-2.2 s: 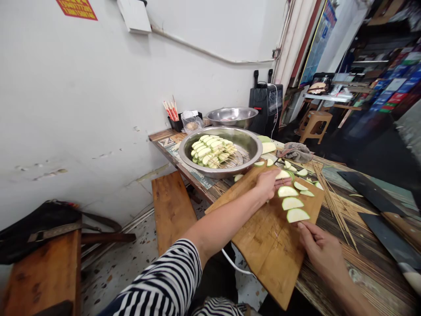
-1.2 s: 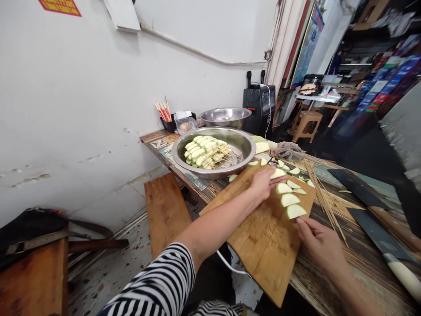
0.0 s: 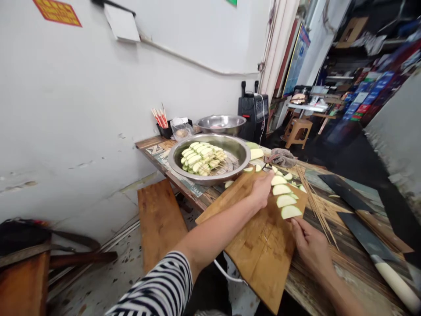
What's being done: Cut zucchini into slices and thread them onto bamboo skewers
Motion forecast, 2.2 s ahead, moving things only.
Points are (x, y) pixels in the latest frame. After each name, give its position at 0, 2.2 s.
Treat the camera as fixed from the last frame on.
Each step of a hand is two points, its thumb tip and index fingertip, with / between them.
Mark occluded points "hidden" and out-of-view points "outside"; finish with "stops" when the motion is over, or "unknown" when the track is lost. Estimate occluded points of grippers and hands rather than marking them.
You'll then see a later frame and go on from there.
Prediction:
left hand: (272, 172)/(279, 177) (205, 246)/(203, 226)

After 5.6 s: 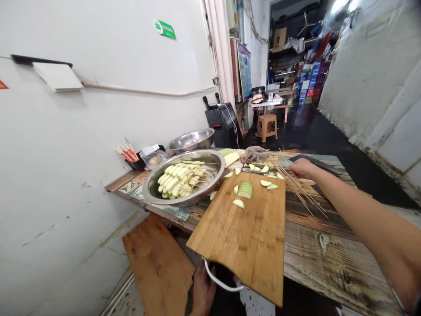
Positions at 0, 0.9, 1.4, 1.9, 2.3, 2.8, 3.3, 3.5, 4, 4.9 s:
bamboo skewer: hidden (284, 215) (287, 217) (289, 219) (291, 220) (294, 223) (285, 229) (288, 236) (292, 238) (292, 236)
half-moon zucchini slice: hidden hidden hidden hidden (258, 187) (249, 180) (245, 184) (249, 187) stops
left hand: (210, 270)/(213, 260) (257, 194)/(238, 191) unknown

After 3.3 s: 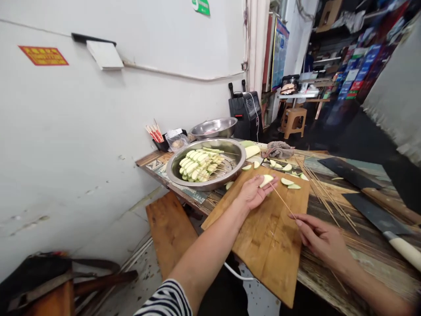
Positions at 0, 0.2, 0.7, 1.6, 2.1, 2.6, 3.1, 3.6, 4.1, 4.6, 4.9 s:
bamboo skewer: (306, 234) (308, 242) (313, 246) (313, 243) (313, 246) (303, 237) (301, 235) (302, 239) (304, 244) stops
right hand: (296, 221)/(288, 215) (295, 225)/(287, 214) (297, 224)/(287, 216) (297, 223)/(289, 215) (296, 223)/(288, 218) (282, 208)/(285, 212) (279, 207)/(280, 209) (280, 209)/(278, 202) (277, 208)/(275, 208) stops

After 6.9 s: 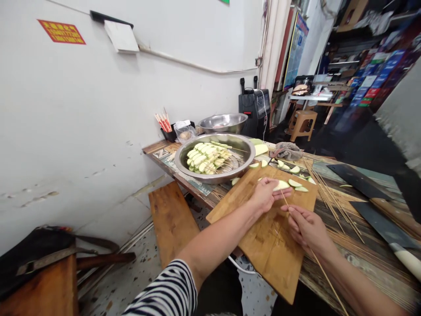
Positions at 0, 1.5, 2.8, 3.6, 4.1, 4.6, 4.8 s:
bamboo skewer: (313, 252) (301, 238) (305, 224) (307, 225) (307, 225) (308, 223) (303, 233)
half-moon zucchini slice: (281, 185) (283, 186) (301, 193) (300, 194) (298, 192) (298, 192) (291, 200)
left hand: (277, 181)/(275, 180) (274, 176)/(282, 180) (285, 193)/(274, 180) (277, 196)/(277, 189) (274, 196)/(276, 183) unknown
right hand: (286, 205)/(280, 208) (287, 201)/(283, 206) (300, 196)/(295, 201) (299, 199)/(293, 201) (299, 200)/(293, 203) (295, 196)/(290, 199) (291, 205)/(287, 208)

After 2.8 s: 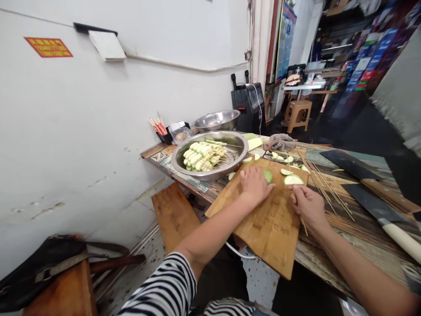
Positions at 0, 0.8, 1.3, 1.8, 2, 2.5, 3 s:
half-moon zucchini slice: (293, 180) (292, 181) (291, 180) (290, 179) (283, 188) (296, 180) (273, 190)
half-moon zucchini slice: hidden hidden hidden hidden (269, 164) (279, 192) (273, 175)
left hand: (279, 182)/(268, 171) (272, 185)/(271, 179) (269, 186)/(271, 174) unknown
right hand: (292, 183)/(289, 188) (291, 185)/(287, 189) (291, 187)/(287, 191) (287, 183)/(283, 187) (283, 192)/(281, 196) (295, 185)/(290, 189) (281, 192)/(276, 195)

